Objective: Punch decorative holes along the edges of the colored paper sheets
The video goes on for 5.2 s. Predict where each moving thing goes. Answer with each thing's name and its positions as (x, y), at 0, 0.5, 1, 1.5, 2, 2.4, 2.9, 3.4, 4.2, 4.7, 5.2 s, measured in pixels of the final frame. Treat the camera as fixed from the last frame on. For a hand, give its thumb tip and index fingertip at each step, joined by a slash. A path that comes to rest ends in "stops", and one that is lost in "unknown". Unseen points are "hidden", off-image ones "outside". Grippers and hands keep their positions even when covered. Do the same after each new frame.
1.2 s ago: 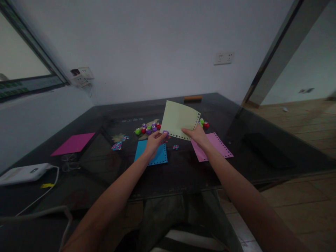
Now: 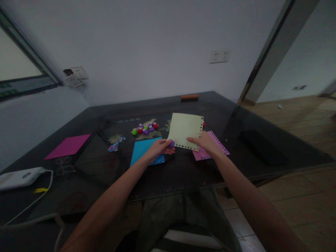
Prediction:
pale yellow paper sheet: (186, 131) (186, 128) (181, 128) (170, 122) (170, 128) (178, 124) (182, 127) (185, 124) (172, 119) (169, 124) (174, 119)
purple craft punch: (172, 144) (172, 143) (176, 148) (180, 138) (182, 140) (182, 142) (182, 145) (183, 144) (183, 140) stops
left hand: (173, 140)/(173, 145) (174, 143)/(174, 143) (175, 143)/(177, 146) (178, 135)/(178, 139) (175, 134)/(176, 134) (177, 135)/(180, 135) (179, 138)/(183, 137) (179, 139)/(183, 141) (169, 132)/(172, 136) (169, 132)/(172, 134) unknown
right hand: (187, 139)/(187, 134) (188, 136)/(188, 132) (188, 133)/(188, 130) (178, 142)/(180, 134) (179, 145)/(179, 139) (181, 146)/(181, 141) (183, 148)/(182, 144) (183, 148)/(181, 143) (183, 144)/(181, 140) (184, 146)/(182, 142) (184, 143)/(183, 140)

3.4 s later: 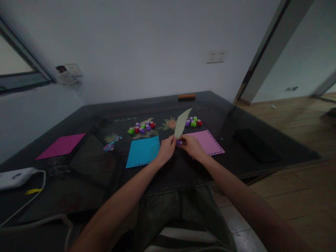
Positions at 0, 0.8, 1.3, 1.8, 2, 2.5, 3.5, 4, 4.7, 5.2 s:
pale yellow paper sheet: (181, 122) (169, 118) (166, 123) (170, 118) (172, 117) (164, 125) (170, 120) (173, 122) (178, 120) (178, 120)
purple craft punch: (180, 143) (180, 139) (180, 141) (180, 139) (182, 135) (204, 112) (198, 124) (196, 124) hidden hidden
left hand: (176, 138)/(180, 140) (166, 131)/(168, 134) (165, 130)/(169, 133) unknown
right hand: (180, 146)/(178, 142) (180, 143)/(178, 139) (180, 144)/(179, 141) (181, 142)/(179, 138) (182, 138)/(181, 133) (201, 115)/(202, 110) (198, 127)/(197, 123) (197, 125)/(196, 120) (188, 121)/(187, 122) (188, 121)/(187, 121)

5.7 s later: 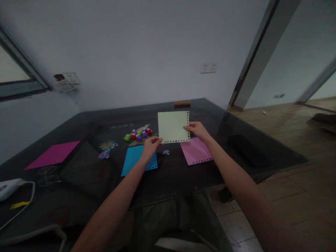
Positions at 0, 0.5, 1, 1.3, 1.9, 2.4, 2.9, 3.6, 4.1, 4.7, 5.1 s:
pale yellow paper sheet: (174, 127) (174, 127) (178, 125) (191, 127) (199, 146) (200, 147) stops
left hand: (163, 139)/(162, 141) (165, 140)/(163, 138) (169, 141)/(166, 134) (176, 146)/(176, 147) (183, 159)/(187, 155) (184, 162)/(187, 154) (184, 162)/(187, 154) (184, 162)/(187, 154) (184, 162)/(187, 154) (184, 162)/(187, 153) (156, 141)/(159, 138)
right hand: (184, 127)/(184, 128) (186, 124)/(187, 125) (189, 121)/(190, 122) (202, 124)/(203, 124) (207, 142)/(208, 141) (207, 143)/(207, 142) (207, 143)/(207, 142) (207, 142)/(208, 141) (209, 144)/(209, 143) (209, 144)/(210, 143) (208, 138)/(208, 139)

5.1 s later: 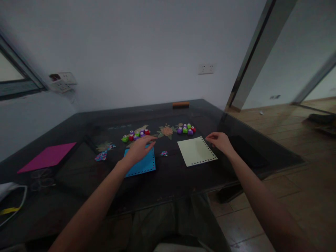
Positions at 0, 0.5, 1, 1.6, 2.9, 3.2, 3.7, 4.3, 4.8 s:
bright blue paper sheet: (140, 162) (140, 162) (140, 162) (138, 160) (136, 145) (140, 137) (141, 135) (136, 133) (119, 123)
left hand: (155, 143)/(158, 140) (132, 148)/(132, 145) (134, 157)/(133, 147) (134, 156)/(133, 148) (126, 138)/(122, 140) (131, 138)/(133, 137) (141, 148)/(137, 153) (137, 147)/(134, 149) (127, 140)/(125, 141)
right hand: (207, 139)/(207, 140) (159, 140)/(158, 141) (149, 151)/(149, 144) (150, 150)/(148, 144) (146, 149)/(147, 150) (149, 140)/(151, 142) (154, 133)/(155, 136) (156, 131)/(157, 132) (156, 133)/(155, 136)

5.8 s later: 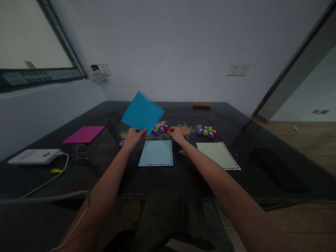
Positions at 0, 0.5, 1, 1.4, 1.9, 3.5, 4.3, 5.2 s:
bright blue paper sheet: (142, 113) (141, 112) (140, 112) (138, 112) (130, 111) (139, 112) (166, 110) (169, 118)
green craft punch: hidden hidden hidden hidden hidden hidden (193, 130) (191, 138)
left hand: (147, 129)/(145, 132) (146, 129)/(144, 131) (145, 128)/(144, 131) (143, 127)/(141, 130) (137, 125)/(136, 128) (145, 127)/(144, 130) (172, 127)/(170, 130) (175, 134)/(172, 134)
right hand: (168, 132)/(167, 133) (161, 131)/(161, 128) (154, 133)/(157, 130) (155, 134)/(158, 130) (159, 135)/(161, 131) (146, 132)/(149, 127) (188, 134)/(189, 132) (190, 139)/(189, 135)

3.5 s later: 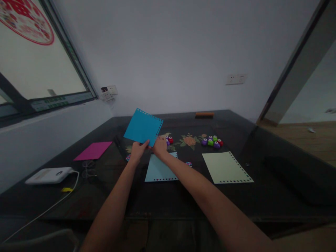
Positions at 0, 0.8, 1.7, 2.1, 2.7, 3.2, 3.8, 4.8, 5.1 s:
bright blue paper sheet: (144, 127) (169, 124) (173, 131) (174, 132) (175, 132) (176, 132) (176, 132) (183, 136) (183, 136)
green craft punch: hidden (194, 143) (193, 151) (193, 150) (192, 151) (192, 151) (192, 152) (191, 156) (191, 156)
left hand: (150, 141)/(149, 144) (176, 140)/(174, 143) (180, 147)/(177, 147) (180, 148)/(178, 148) (181, 149)/(179, 149) (181, 149)/(179, 149) (181, 150)/(179, 149) (184, 154)/(182, 157) (184, 154)/(183, 157)
right hand: (151, 145)/(154, 141) (193, 147)/(193, 144) (195, 151)/(194, 147) (193, 153)/(193, 149) (192, 155)/(192, 150) (192, 155)/(192, 150) (192, 155)/(192, 151) (189, 158)/(190, 156) (188, 158)/(189, 156)

